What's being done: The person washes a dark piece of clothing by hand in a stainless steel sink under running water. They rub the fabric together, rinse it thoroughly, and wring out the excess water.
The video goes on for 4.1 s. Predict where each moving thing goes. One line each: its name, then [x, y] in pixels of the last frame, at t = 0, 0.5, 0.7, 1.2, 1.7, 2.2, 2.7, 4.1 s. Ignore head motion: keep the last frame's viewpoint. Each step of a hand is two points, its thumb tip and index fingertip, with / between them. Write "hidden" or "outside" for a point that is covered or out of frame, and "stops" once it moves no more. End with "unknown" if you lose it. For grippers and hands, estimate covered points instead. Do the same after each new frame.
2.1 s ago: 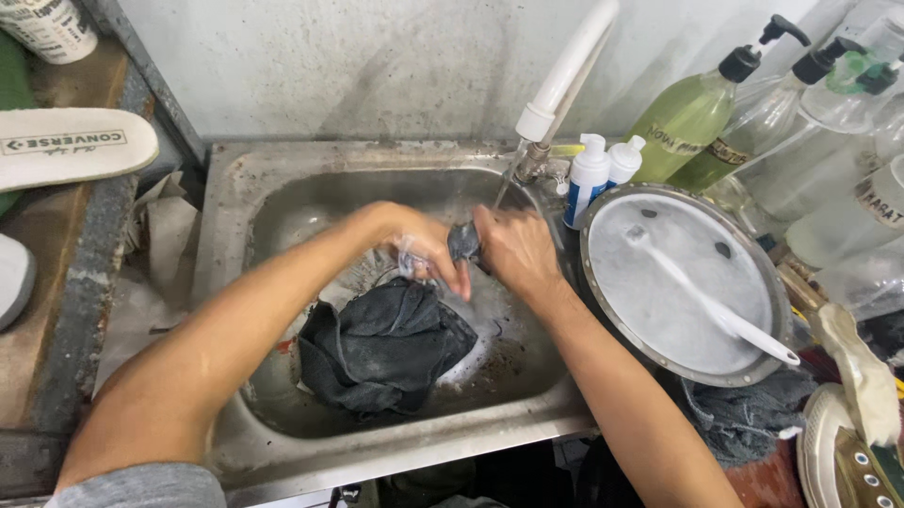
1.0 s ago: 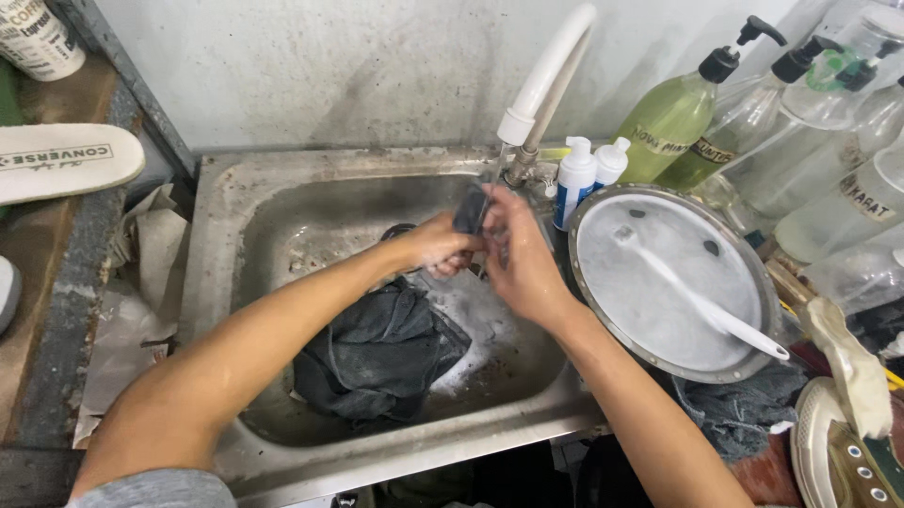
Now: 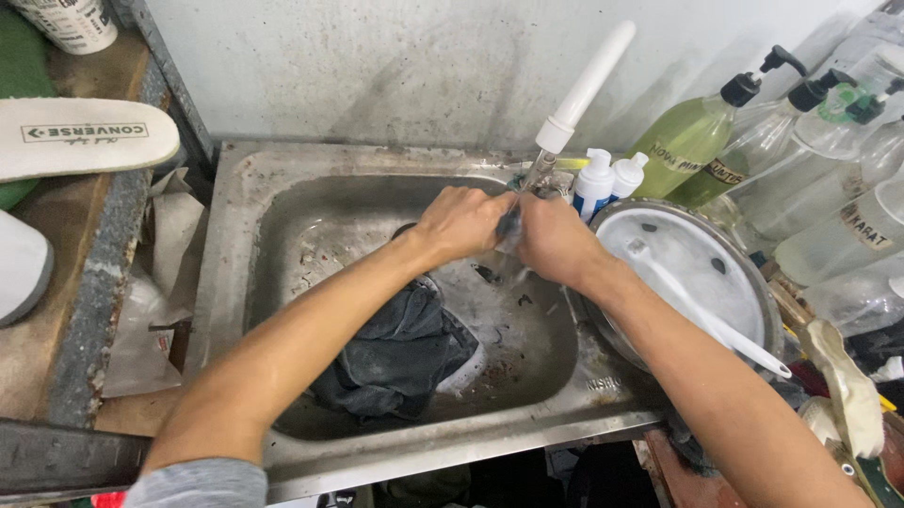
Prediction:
small dark gray cloth: [508, 220] [507, 232] [495, 218] [493, 246] [496, 241] [512, 245] [469, 236] [515, 252]
left hand: [501, 232]/[508, 210] [484, 229]/[508, 216] [478, 252]/[482, 256] [494, 286]/[489, 276] [486, 223]/[507, 224] [479, 250]/[527, 232] [500, 240]/[479, 236] [546, 174]/[553, 203]
right hand: [517, 229]/[519, 222] [500, 254]/[517, 220] [514, 242]/[513, 179] [512, 220]/[514, 226] [489, 274]/[494, 279] [498, 268]/[523, 233] [511, 232]/[490, 162] [480, 265]/[495, 273]

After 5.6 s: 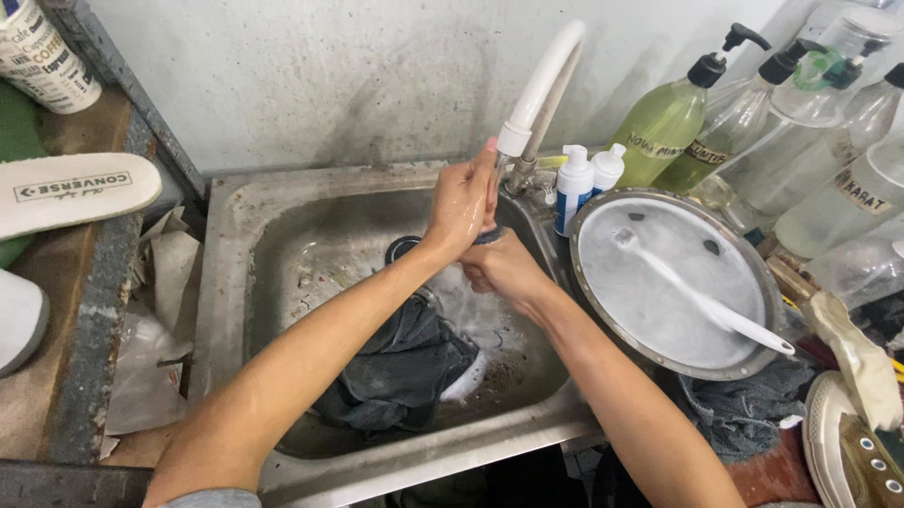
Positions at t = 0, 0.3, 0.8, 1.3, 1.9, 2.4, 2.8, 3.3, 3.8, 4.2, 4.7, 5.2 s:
small dark gray cloth: [487, 236] [495, 217] [485, 228] [486, 244] [505, 223] [470, 235] [456, 228] [466, 246] [466, 255] [464, 217] [473, 241] [464, 257]
left hand: [493, 141]/[497, 202] [509, 183]/[492, 163] [458, 156]/[487, 165] [480, 140]/[481, 197] [467, 250]/[490, 208] [477, 274]/[483, 227] [479, 234]/[474, 237] [461, 277]/[464, 250] [446, 249]/[474, 228] [479, 269]/[463, 275] [481, 280]/[460, 276] [449, 252]/[481, 234]
right hand: [456, 256]/[468, 263] [460, 236]/[474, 239] [482, 246]/[501, 192] [448, 249]/[473, 274] [485, 237]/[503, 219] [444, 248]/[472, 226] [490, 245]/[444, 186] [495, 255]/[494, 244] [453, 279]/[468, 251] [488, 276]/[441, 217] [500, 234]/[497, 228] [454, 275]/[464, 271]

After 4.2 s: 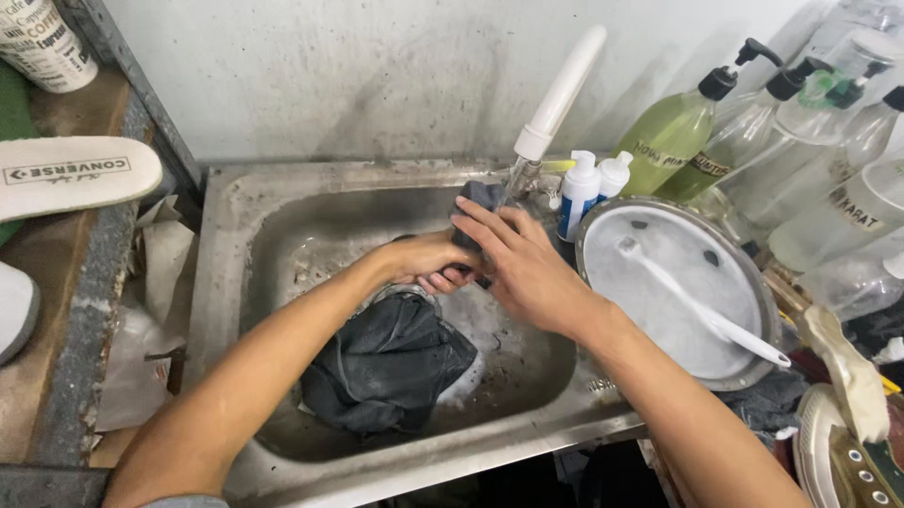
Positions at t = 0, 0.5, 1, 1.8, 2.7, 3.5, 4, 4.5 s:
small dark gray cloth: [476, 219] [484, 243] [473, 259] [490, 249] [485, 213] [483, 234] [487, 251] [468, 232]
left hand: [488, 273]/[471, 277] [492, 284]/[471, 279] [457, 253]/[491, 237] [516, 300]/[506, 310] [470, 239]/[484, 215] [488, 261]/[476, 276] [472, 259]/[492, 230] [482, 253]/[480, 248]
right hand: [498, 280]/[456, 218] [510, 237]/[507, 231] [463, 278]/[472, 273] [503, 226]/[495, 219] [479, 250]/[505, 198] [503, 242]/[508, 224] [498, 274]/[507, 280] [495, 240]/[462, 210]

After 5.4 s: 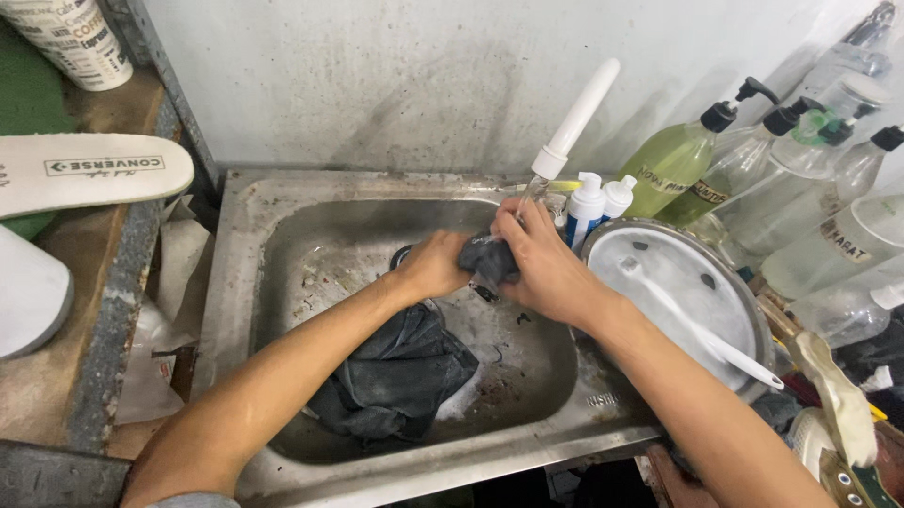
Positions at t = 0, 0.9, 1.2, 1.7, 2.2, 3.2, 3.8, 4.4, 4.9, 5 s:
small dark gray cloth: [487, 258] [503, 246] [492, 230] [486, 240] [492, 250] [488, 265] [503, 211] [502, 249] [504, 256] [507, 258]
left hand: [472, 274]/[476, 257] [522, 279]/[498, 283] [486, 259]/[477, 255] [466, 229]/[491, 219] [510, 291]/[492, 300] [466, 272]/[504, 232] [509, 246]/[501, 256] [526, 304]/[516, 298] [478, 246]/[508, 219] [485, 258]/[514, 224]
right hand: [504, 284]/[498, 241] [485, 275]/[498, 202] [515, 244]/[517, 222] [470, 249]/[487, 238] [484, 252]/[469, 214] [487, 275]/[498, 272] [519, 234]/[515, 158] [512, 208]/[522, 219] [492, 281]/[500, 294] [499, 283]/[512, 293]

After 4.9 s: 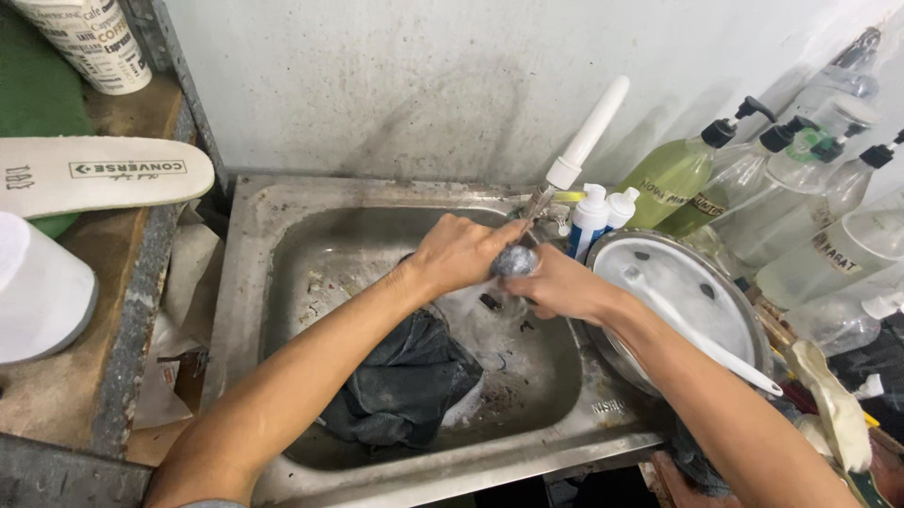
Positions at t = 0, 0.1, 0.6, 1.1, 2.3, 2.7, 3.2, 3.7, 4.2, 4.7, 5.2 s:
small dark gray cloth: [514, 261] [518, 263] [515, 210] [497, 257] [497, 253] [503, 216] [517, 240] [496, 253] [517, 218] [513, 274] [507, 254]
left hand: [489, 251]/[518, 225] [496, 263]/[524, 230] [508, 243]/[507, 209] [529, 274]/[500, 289] [479, 256]/[494, 232] [493, 246]/[479, 251] [536, 278]/[527, 306] [487, 228]/[513, 224] [511, 266]/[511, 258] [519, 306]/[499, 311] [502, 274]/[505, 273]
right hand: [503, 286]/[511, 298] [510, 287]/[523, 298] [519, 248]/[552, 194] [508, 229]/[512, 230] [485, 270]/[503, 270] [514, 239]/[526, 179] [525, 213]/[531, 215] [485, 283]/[499, 292] [500, 228]/[523, 192] [481, 299]/[510, 264] [509, 226]/[524, 261]

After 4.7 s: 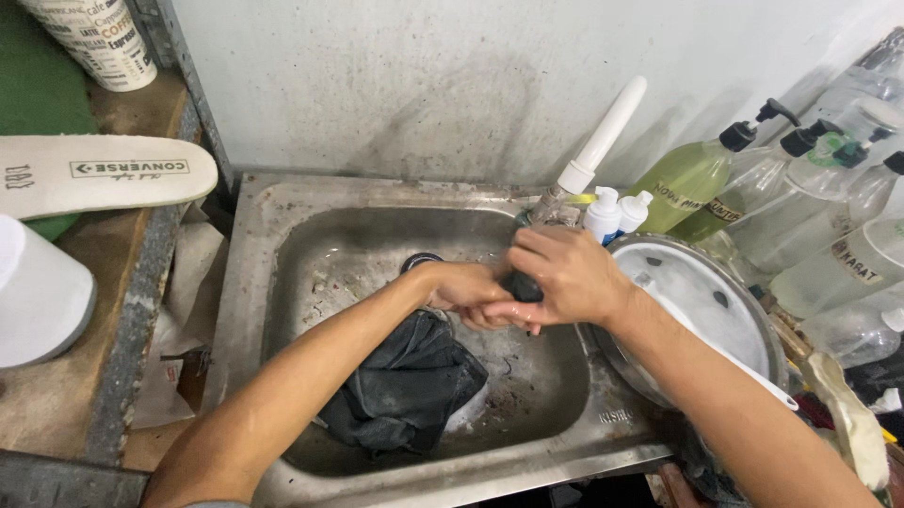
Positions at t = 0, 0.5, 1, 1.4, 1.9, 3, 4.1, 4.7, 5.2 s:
small dark gray cloth: [523, 284] [517, 261] [509, 252] [509, 240] [536, 258] [519, 255] [539, 237] [535, 250] [517, 251]
left hand: [528, 317]/[508, 322] [510, 281]/[514, 281] [495, 277]/[508, 257] [511, 274]/[492, 270] [542, 288]/[535, 302] [497, 261]/[509, 239] [513, 237]/[511, 217] [522, 237]/[514, 229] [511, 223]/[502, 248]
right hand: [489, 308]/[520, 273] [519, 233]/[534, 268] [521, 230]/[515, 244] [531, 257]/[510, 213] [536, 258]/[550, 250] [526, 267]/[527, 274] [564, 265]/[552, 224] [550, 288]/[545, 234] [533, 275]/[532, 263]

